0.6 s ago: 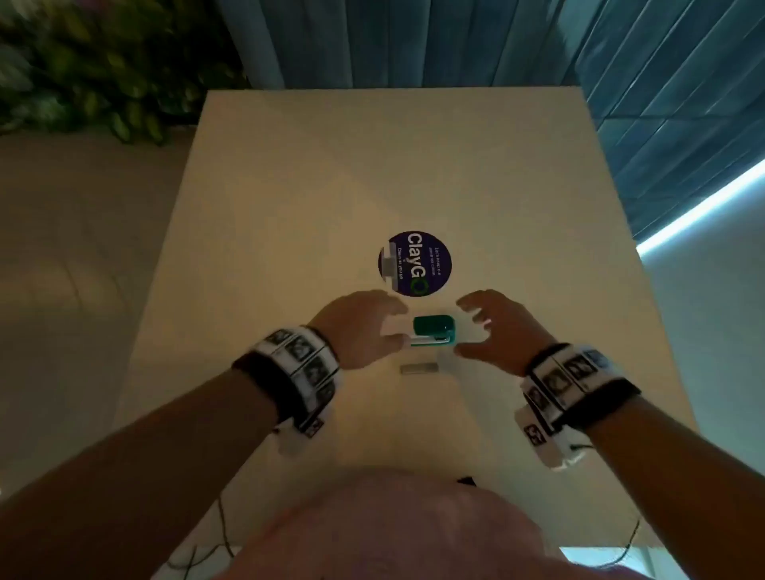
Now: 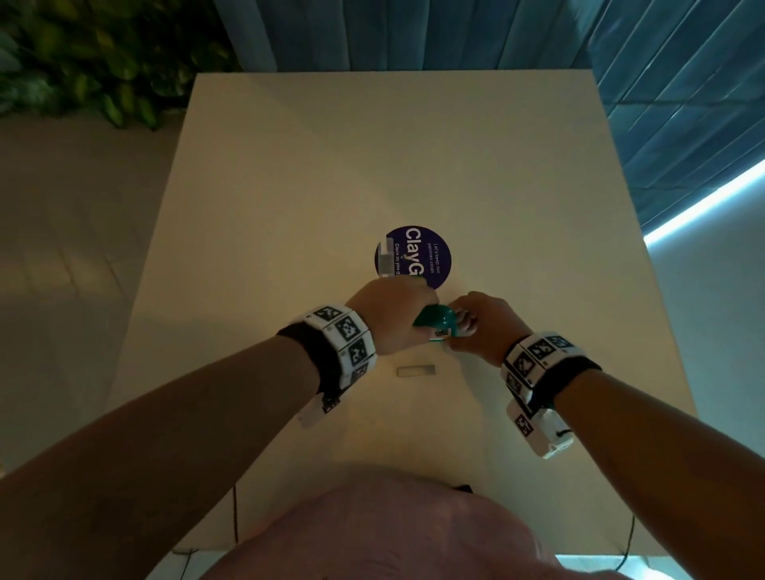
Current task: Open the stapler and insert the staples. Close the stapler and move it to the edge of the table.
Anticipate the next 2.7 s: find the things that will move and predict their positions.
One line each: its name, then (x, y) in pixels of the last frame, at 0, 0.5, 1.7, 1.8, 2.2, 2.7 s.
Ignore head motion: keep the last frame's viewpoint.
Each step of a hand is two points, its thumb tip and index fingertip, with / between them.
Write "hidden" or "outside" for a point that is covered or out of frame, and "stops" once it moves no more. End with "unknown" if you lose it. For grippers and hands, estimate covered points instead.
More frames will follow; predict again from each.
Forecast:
teal and white stapler: (435, 323) (396, 323) (386, 326) (384, 326) (383, 327) (397, 322)
silver strip of staples: (415, 371) (415, 371) (432, 320) (430, 319) stops
left hand: (433, 330)/(431, 311) (318, 332)/(318, 309) (313, 344)/(316, 325) (312, 343)/(314, 325) (314, 342)/(315, 323) (346, 320)/(347, 292)
right hand: (446, 346)/(446, 318) (445, 344)/(449, 314) (430, 318)/(422, 315) (429, 317)/(421, 315) (424, 318)/(419, 320) (440, 339)/(438, 319)

